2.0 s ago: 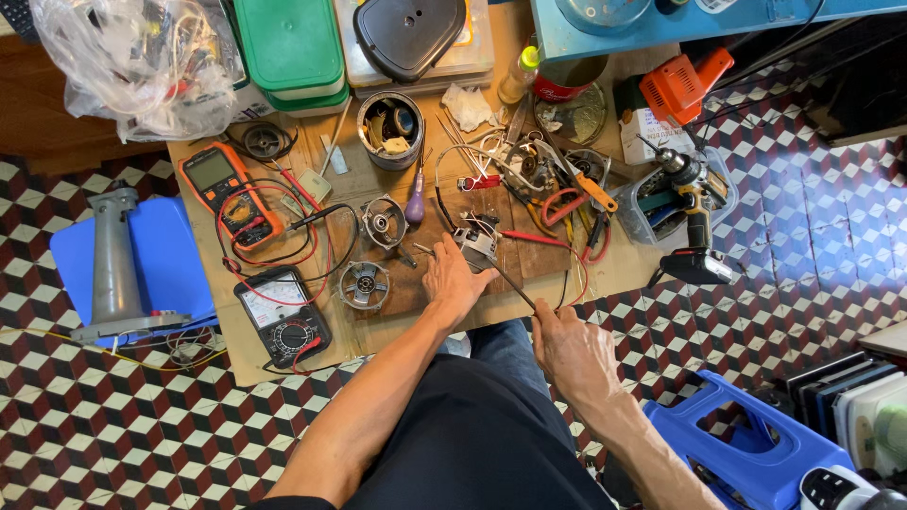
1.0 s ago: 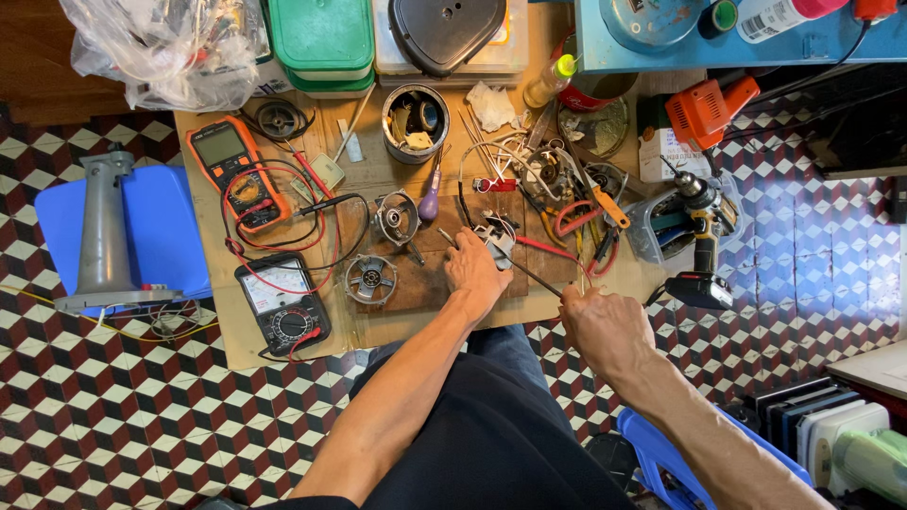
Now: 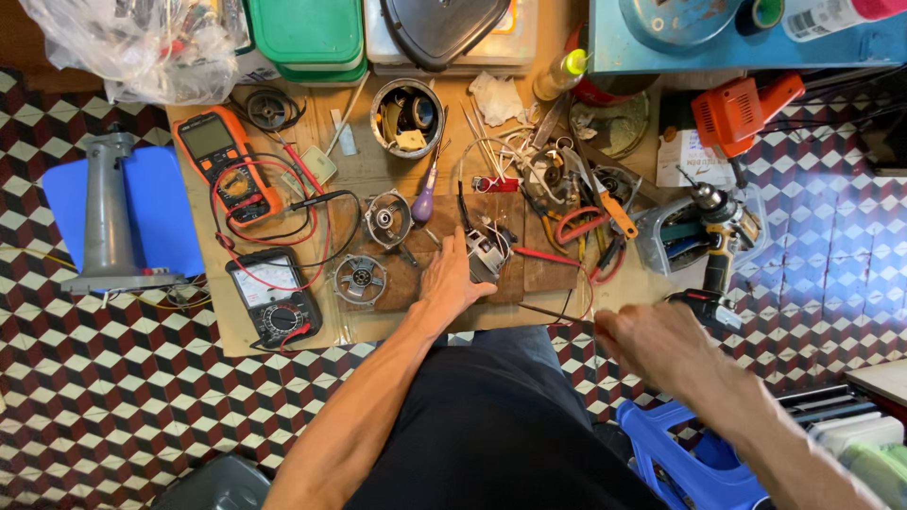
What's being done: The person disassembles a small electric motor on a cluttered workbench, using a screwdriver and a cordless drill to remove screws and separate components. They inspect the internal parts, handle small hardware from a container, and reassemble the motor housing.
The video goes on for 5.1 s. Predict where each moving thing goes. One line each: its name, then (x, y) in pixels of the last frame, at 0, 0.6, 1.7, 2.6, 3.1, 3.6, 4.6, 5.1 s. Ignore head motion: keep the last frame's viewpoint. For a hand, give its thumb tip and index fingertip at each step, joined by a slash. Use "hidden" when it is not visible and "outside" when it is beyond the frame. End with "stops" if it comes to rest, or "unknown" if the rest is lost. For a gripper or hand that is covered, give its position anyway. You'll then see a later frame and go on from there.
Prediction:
long red-handled screwdriver: (584, 323) (540, 316) (524, 311) (518, 310) (542, 286) (541, 286) (532, 296) (533, 299)
right hand: (600, 335)/(606, 329) (545, 334)/(549, 326) (524, 327)/(540, 332) (531, 339)/(540, 334) (544, 304)/(563, 314) (545, 299)/(561, 305) (544, 309)/(552, 309) (542, 308)/(539, 328)

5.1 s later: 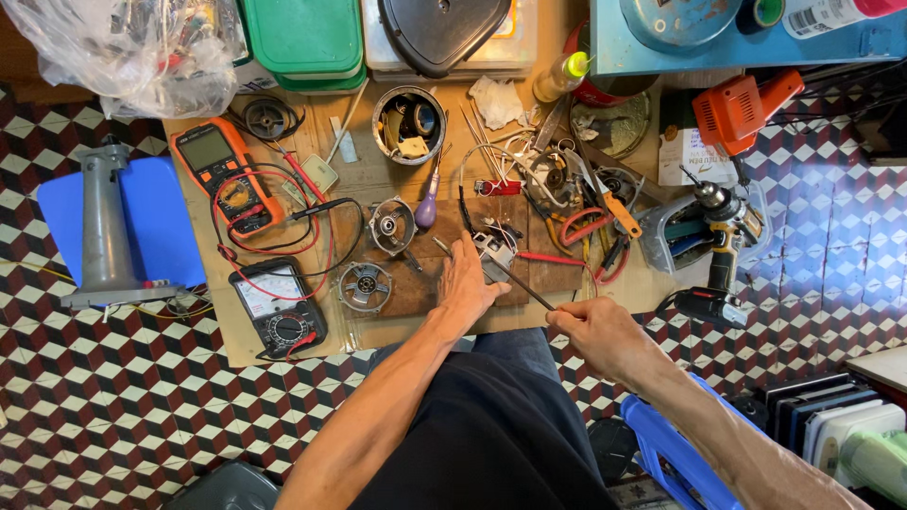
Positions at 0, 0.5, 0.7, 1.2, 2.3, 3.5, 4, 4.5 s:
small electric motor: (493, 254) (492, 252) (491, 250) (493, 252) (489, 264) (483, 250) (494, 252) (469, 249)
long red-handled screwdriver: (546, 305) (546, 305) (544, 306) (567, 331) (578, 344) (566, 358) (654, 321) (647, 261)
left hand: (507, 291)/(463, 231) (509, 288)/(462, 229) (510, 287)/(461, 231) (508, 286)/(470, 230) (494, 268)/(477, 250) (496, 286)/(466, 233) (492, 285)/(490, 222) (453, 292)/(414, 270)
right hand: (556, 315)/(552, 334) (550, 315)/(554, 323) (554, 315)/(555, 325) (581, 350)/(566, 353) (584, 365)/(588, 346) (575, 386)/(581, 369) (639, 337)/(639, 325) (733, 264)/(760, 263)

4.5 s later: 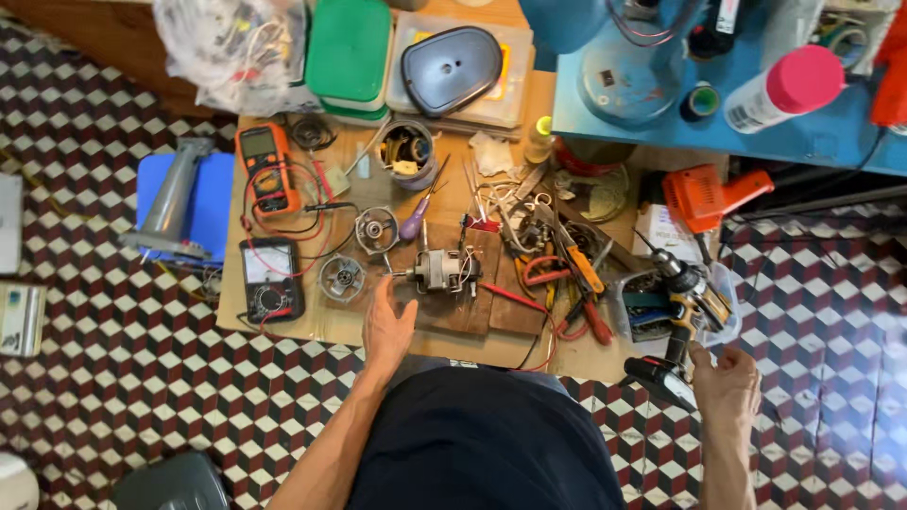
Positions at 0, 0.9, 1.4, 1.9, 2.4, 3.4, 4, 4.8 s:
small electric motor: (442, 271) (454, 274) (463, 278) (464, 264) (467, 264) (464, 261) (463, 270) (460, 277)
yellow and black cordless drill: (683, 320) (743, 362) (693, 354) (599, 314) (600, 309) (602, 314) (584, 321) (573, 331)
left hand: (418, 303)/(392, 276) (440, 258)/(428, 263) (416, 258)/(449, 256) (423, 247)/(454, 257) (427, 244)/(458, 252) (426, 244)/(448, 243) (426, 253)/(453, 258) (422, 261)/(452, 264)
right hand: (694, 344)/(728, 353) (705, 403)/(735, 391) (655, 371)/(671, 335) (580, 342)/(585, 325) (580, 334)/(581, 323) (579, 344)/(577, 330) (566, 350)/(571, 345) (581, 372)/(571, 348)

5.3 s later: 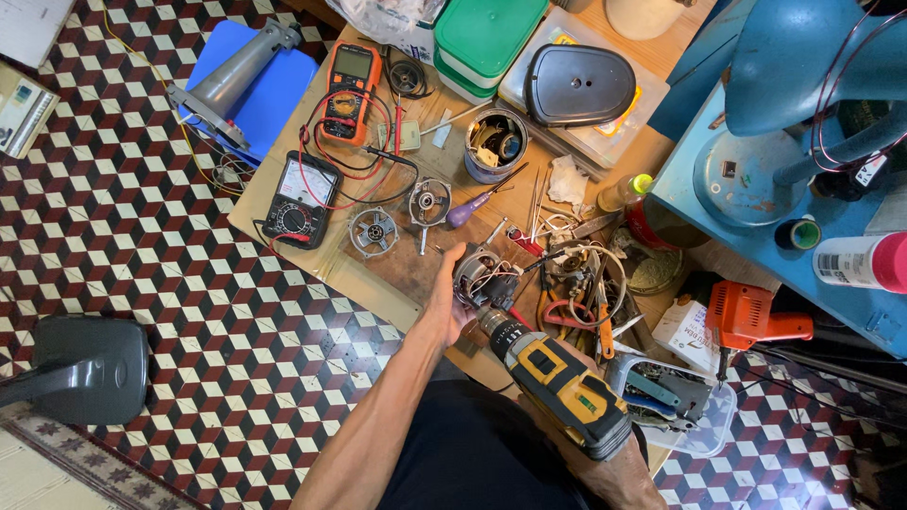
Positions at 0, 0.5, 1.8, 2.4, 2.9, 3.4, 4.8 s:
small electric motor: (485, 282) (479, 279) (451, 264) (450, 266) (449, 263) (453, 257) (453, 249)
yellow and black cordless drill: (560, 388) (558, 409) (582, 397) (570, 383) (567, 368) (580, 363) (594, 373)
left hand: (459, 245)/(485, 262) (448, 241)/(485, 254) (426, 229)/(471, 247) (422, 230)/(470, 242) (414, 226)/(463, 231) (414, 220)/(463, 220) (409, 215)/(453, 217)
right hand: (559, 430)/(562, 397) (556, 422)/(554, 395) (564, 414)/(569, 379) (552, 409)/(562, 377) (547, 398)/(556, 369) (543, 379)/(549, 361) (545, 369)/(557, 354)

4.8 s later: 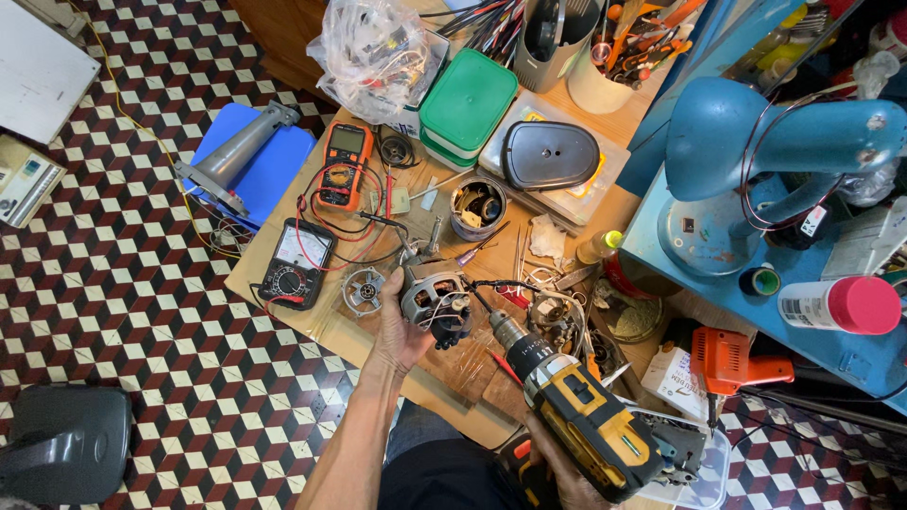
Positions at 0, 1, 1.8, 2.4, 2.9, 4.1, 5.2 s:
small electric motor: (437, 302) (439, 303) (443, 304) (453, 307) (457, 312) (463, 319) (462, 302)
yellow and black cordless drill: (575, 417) (575, 420) (583, 411) (644, 462) (657, 467) (662, 452) (662, 452)
left hand: (395, 270)/(436, 271) (399, 272)/(438, 273) (406, 269)/(442, 271) (428, 283)/(437, 287) (435, 291)/(443, 291) (438, 341)/(464, 287) (454, 327)/(452, 281)
right hand: (529, 416)/(540, 400) (534, 423)/(543, 408) (546, 421)/(553, 407) (617, 459)/(611, 455) (643, 454)/(633, 444) (457, 336)/(453, 342) (521, 384)/(513, 387)

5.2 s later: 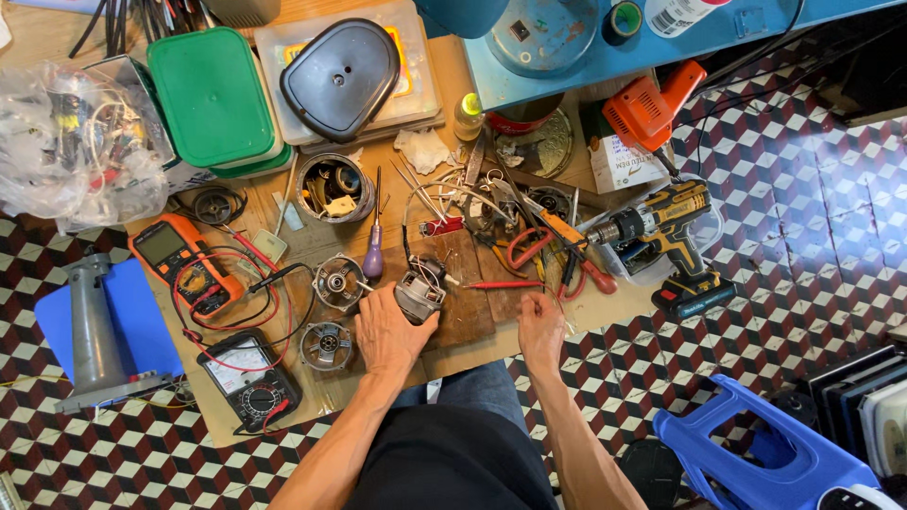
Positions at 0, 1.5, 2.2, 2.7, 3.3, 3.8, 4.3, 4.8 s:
long red-handled screwdriver: (584, 262) (464, 357) stops
right hand: (525, 295)/(521, 299) (482, 379)/(477, 351) (478, 375)/(473, 350) (474, 377)/(471, 354) (482, 380)/(479, 350) stops

